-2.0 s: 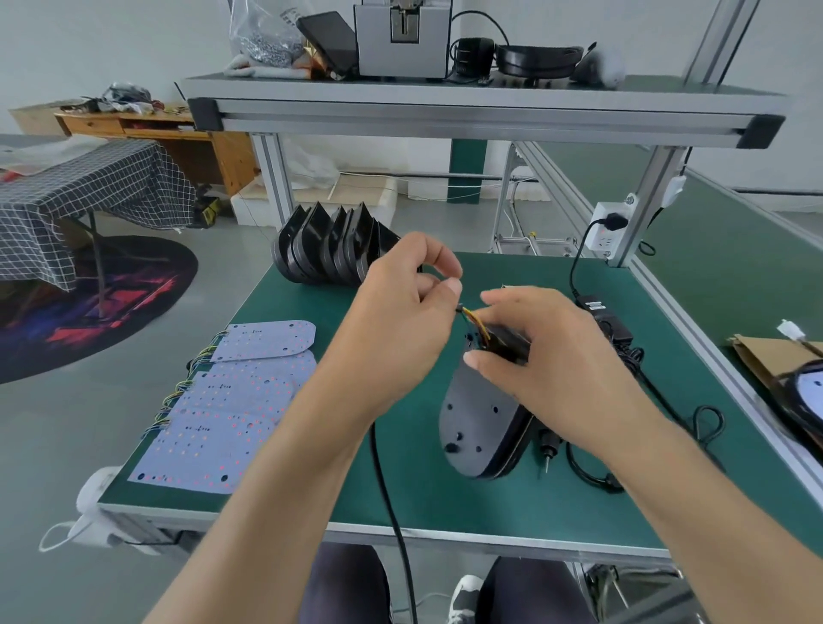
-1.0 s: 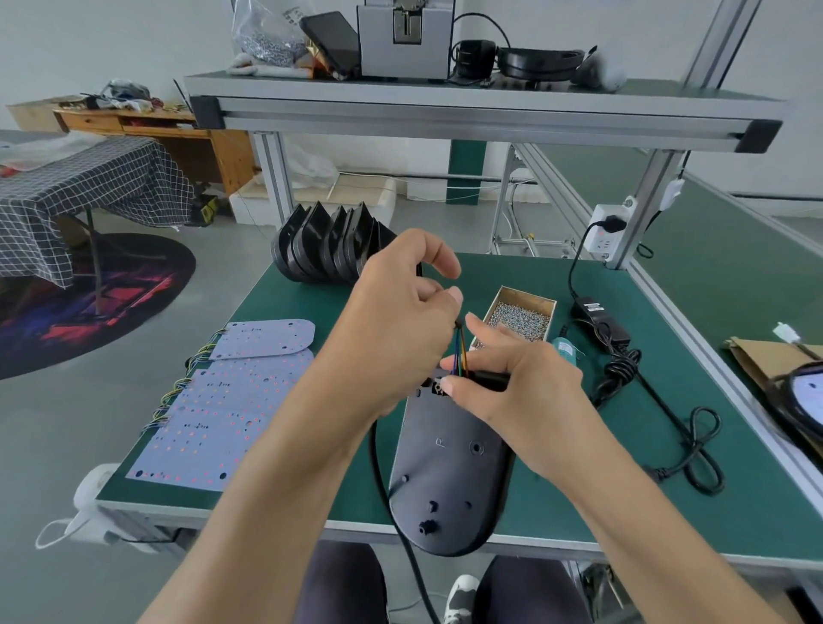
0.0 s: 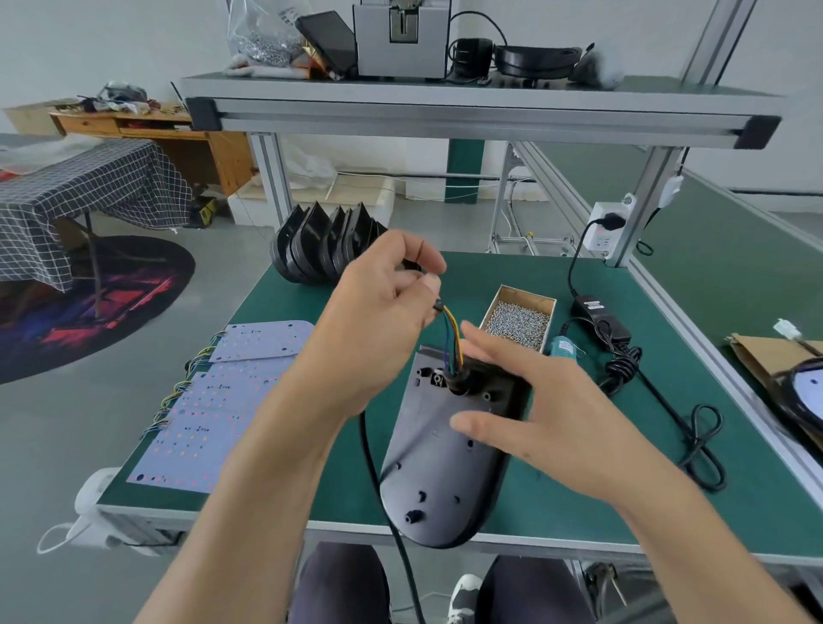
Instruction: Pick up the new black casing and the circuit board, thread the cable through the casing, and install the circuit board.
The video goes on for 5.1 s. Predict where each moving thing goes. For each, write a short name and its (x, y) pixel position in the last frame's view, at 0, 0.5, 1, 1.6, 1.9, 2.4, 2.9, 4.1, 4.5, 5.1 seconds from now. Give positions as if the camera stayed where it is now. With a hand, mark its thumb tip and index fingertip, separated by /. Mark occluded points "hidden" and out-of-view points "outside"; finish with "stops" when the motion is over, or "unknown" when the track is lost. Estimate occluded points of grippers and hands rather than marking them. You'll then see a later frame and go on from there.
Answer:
black casing with circuit board and cable: (450, 444) (469, 402) (487, 383) (488, 394) (483, 403) (484, 417) (482, 432) (489, 432) (480, 432) (482, 438)
left hand: (426, 281)/(438, 278) (397, 239)/(397, 236) (401, 298)/(418, 300) (451, 334)/(447, 315) (451, 334)/(439, 323) (450, 330)/(434, 322) (440, 344)/(433, 322) (438, 365)/(437, 365) (442, 367)/(441, 362) (445, 369)/(450, 328)
right hand: (454, 420)/(453, 333) (461, 369)/(446, 327) (516, 302)/(478, 265) (515, 296)/(471, 271) (507, 295)/(463, 277) (519, 292)/(464, 281) (501, 304)/(445, 304) (485, 352)/(461, 297) (481, 363)/(453, 303) (495, 369)/(465, 305)

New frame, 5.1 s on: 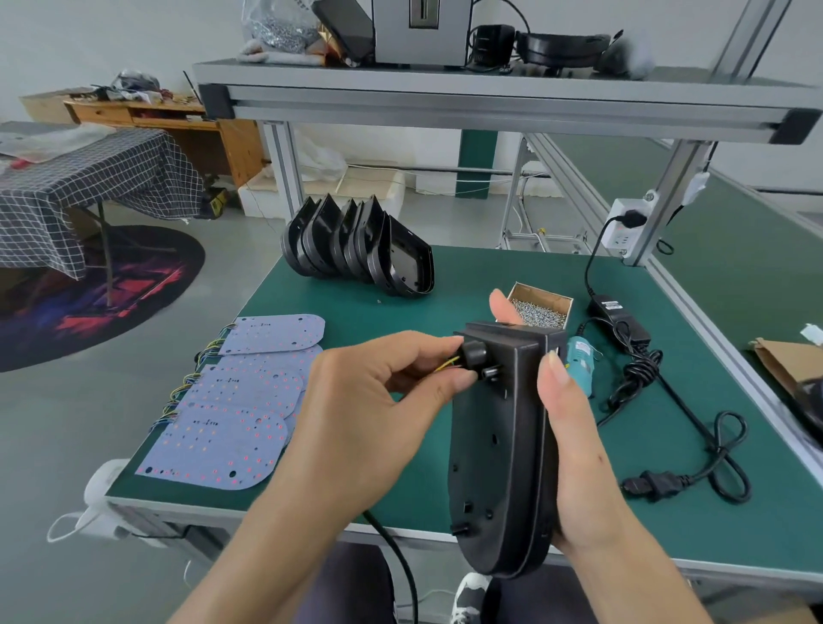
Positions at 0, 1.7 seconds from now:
black casing with circuit board and cable: (505, 446) (478, 435)
left hand: (465, 372)/(472, 329) (429, 367)/(442, 337)
right hand: (523, 375)/(487, 304) (519, 405)/(502, 294)

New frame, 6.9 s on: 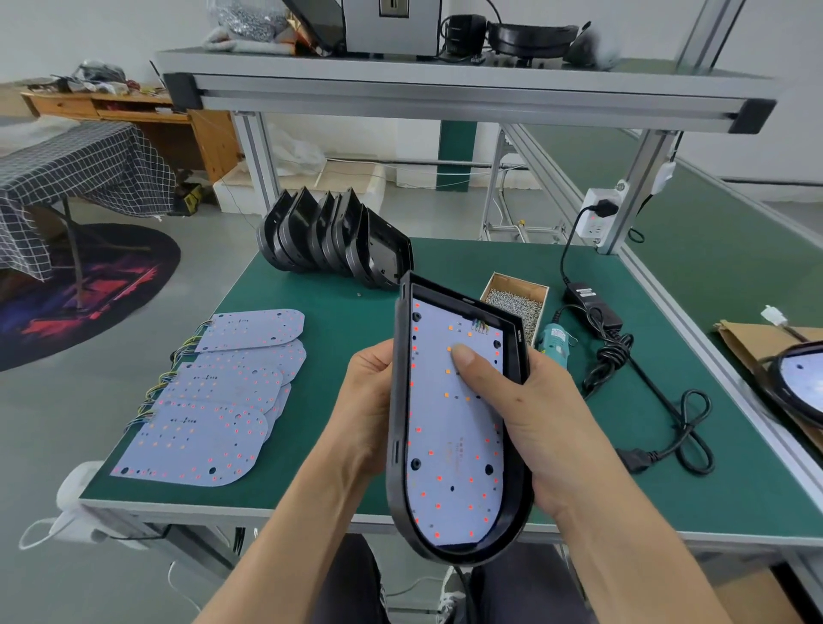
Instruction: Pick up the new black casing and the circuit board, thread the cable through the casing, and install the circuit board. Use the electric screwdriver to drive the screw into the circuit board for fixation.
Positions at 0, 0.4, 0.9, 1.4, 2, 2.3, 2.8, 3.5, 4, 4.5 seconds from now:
black casing with circuit board and cable: (459, 414) (451, 378) (437, 388) (430, 375) (433, 374) (448, 374) stops
teal electric screwdriver: (554, 350) (554, 350) (554, 350) (552, 358) (585, 349) (578, 370) (574, 368) (571, 370) (570, 373) (589, 336)
left hand: (454, 356)/(444, 390) (433, 369)/(422, 360) (418, 398)/(409, 378) (407, 379)/(401, 374) (413, 366)/(403, 373) (416, 320)/(405, 311) (501, 333)/(510, 336) (502, 333)/(507, 333) (502, 315)/(507, 308) (432, 357)/(432, 384)
right hand: (458, 349)/(451, 339) (449, 335)/(455, 319) (441, 389)/(445, 365) (527, 375)/(566, 369) (558, 352)/(550, 333) (545, 372)/(540, 348) (545, 359)/(533, 356) (541, 358)/(530, 356) (544, 360)/(531, 356) (611, 304)/(569, 299)

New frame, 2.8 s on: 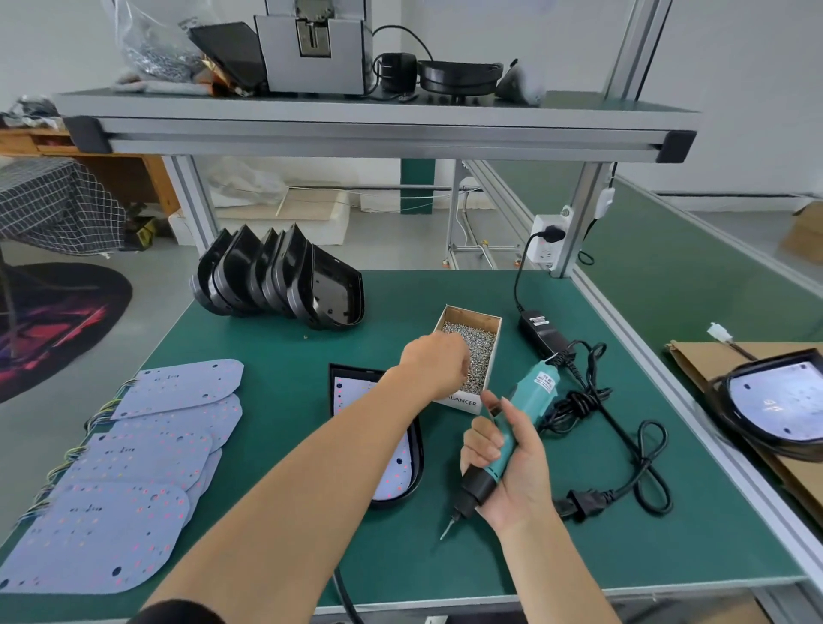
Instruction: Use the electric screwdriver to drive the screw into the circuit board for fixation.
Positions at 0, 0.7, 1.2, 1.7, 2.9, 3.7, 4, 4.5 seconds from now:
black casing with circuit board and cable: (392, 450) (392, 450) (392, 450) (392, 450) (392, 450) (392, 450) (363, 439) (364, 436)
teal electric screwdriver: (513, 427) (510, 430) (508, 433) (519, 399) (516, 399) (499, 402) (485, 405) (451, 406)
small silver screw: hidden hidden hidden hidden (387, 422) (388, 438) (387, 460) (376, 470)
left hand: (454, 371)/(464, 373) (456, 371)/(461, 369) (450, 355)/(455, 348) (361, 422)/(364, 452) (367, 435)/(376, 446) (358, 441)/(359, 423) (352, 439)/(325, 435) (354, 452)/(329, 473)
right hand: (495, 403)/(483, 399) (490, 402)/(480, 400) (493, 403)/(480, 399) (550, 348)/(507, 345) (507, 340)/(500, 349) (492, 345)/(490, 363) (462, 361)/(471, 382) (434, 365)/(437, 375)

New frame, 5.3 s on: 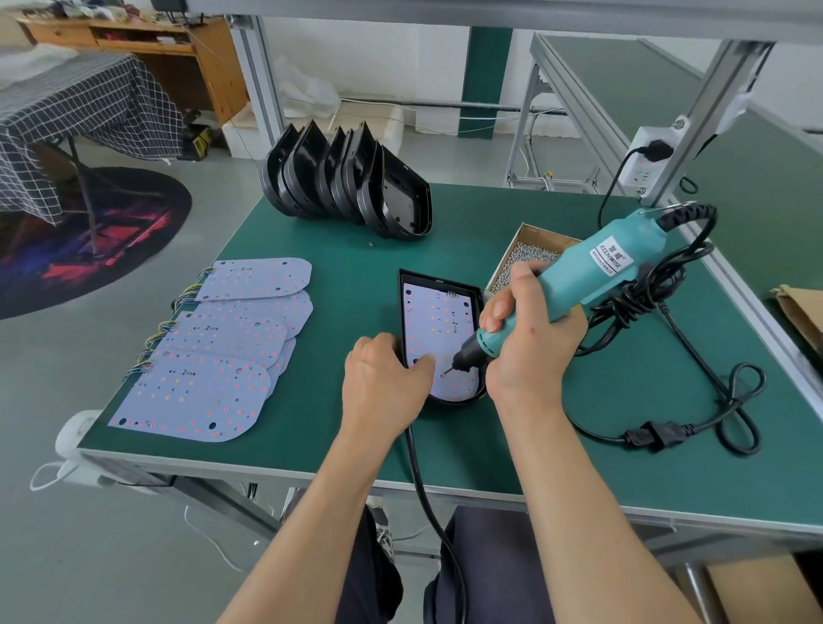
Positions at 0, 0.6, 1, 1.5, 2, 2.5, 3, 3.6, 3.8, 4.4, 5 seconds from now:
black casing with circuit board and cable: (441, 335) (439, 335) (438, 335) (437, 334) (439, 334) (470, 340) stops
teal electric screwdriver: (563, 286) (554, 281) (548, 284) (543, 282) (548, 284) (629, 348) (620, 354) (615, 357) (614, 357) (617, 356) (642, 322)
left hand: (422, 355)/(398, 372) (421, 353)/(396, 371) (421, 354)/(396, 370) (423, 352)/(398, 370) (423, 355)/(397, 373) (443, 286)/(442, 295) (533, 290)/(535, 288) (534, 287)/(532, 287) (532, 282)/(535, 285) (536, 265)/(528, 279) (460, 339)/(467, 361)
right hand: (514, 268)/(518, 274) (501, 266)/(505, 277) (497, 266)/(500, 279) (489, 269)/(495, 281) (496, 269)/(493, 275) (635, 306)/(606, 305) (623, 321)/(598, 321) (619, 320)/(594, 324) (613, 320)/(589, 324) (621, 318)/(595, 323) (674, 273)/(641, 281)

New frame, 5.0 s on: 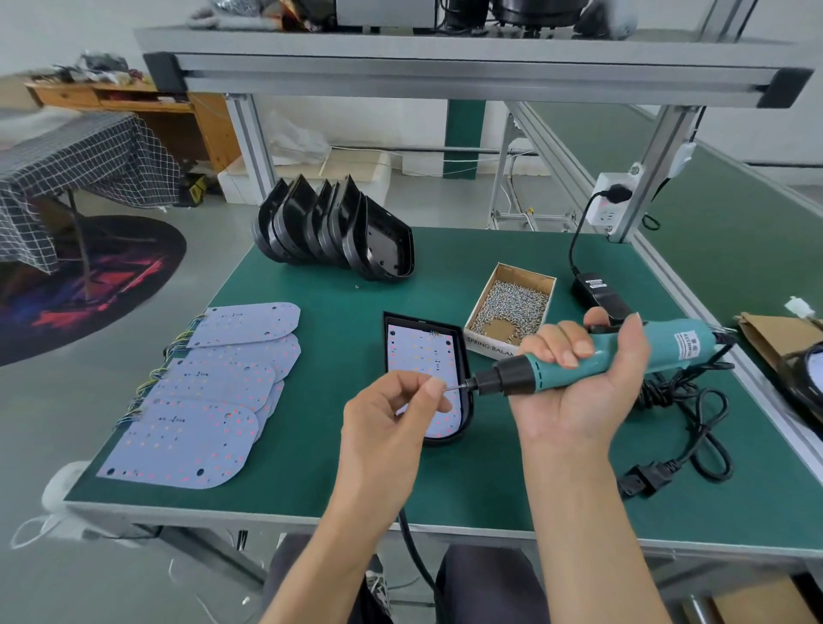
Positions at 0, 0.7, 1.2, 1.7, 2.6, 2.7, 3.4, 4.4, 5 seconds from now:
teal electric screwdriver: (598, 356) (585, 358) (565, 323) (550, 297) (506, 272) (506, 272) (500, 262) (492, 257) (503, 273)
small silver screw: (445, 390) (437, 394) (437, 387) (426, 343) (401, 339) stops
left hand: (435, 378)/(443, 399) (421, 387)/(430, 397) (445, 386)/(437, 370) (405, 357)/(382, 359) (400, 359)/(381, 368) stops
right hand: (622, 312)/(593, 320) (604, 312)/(577, 333) unknown

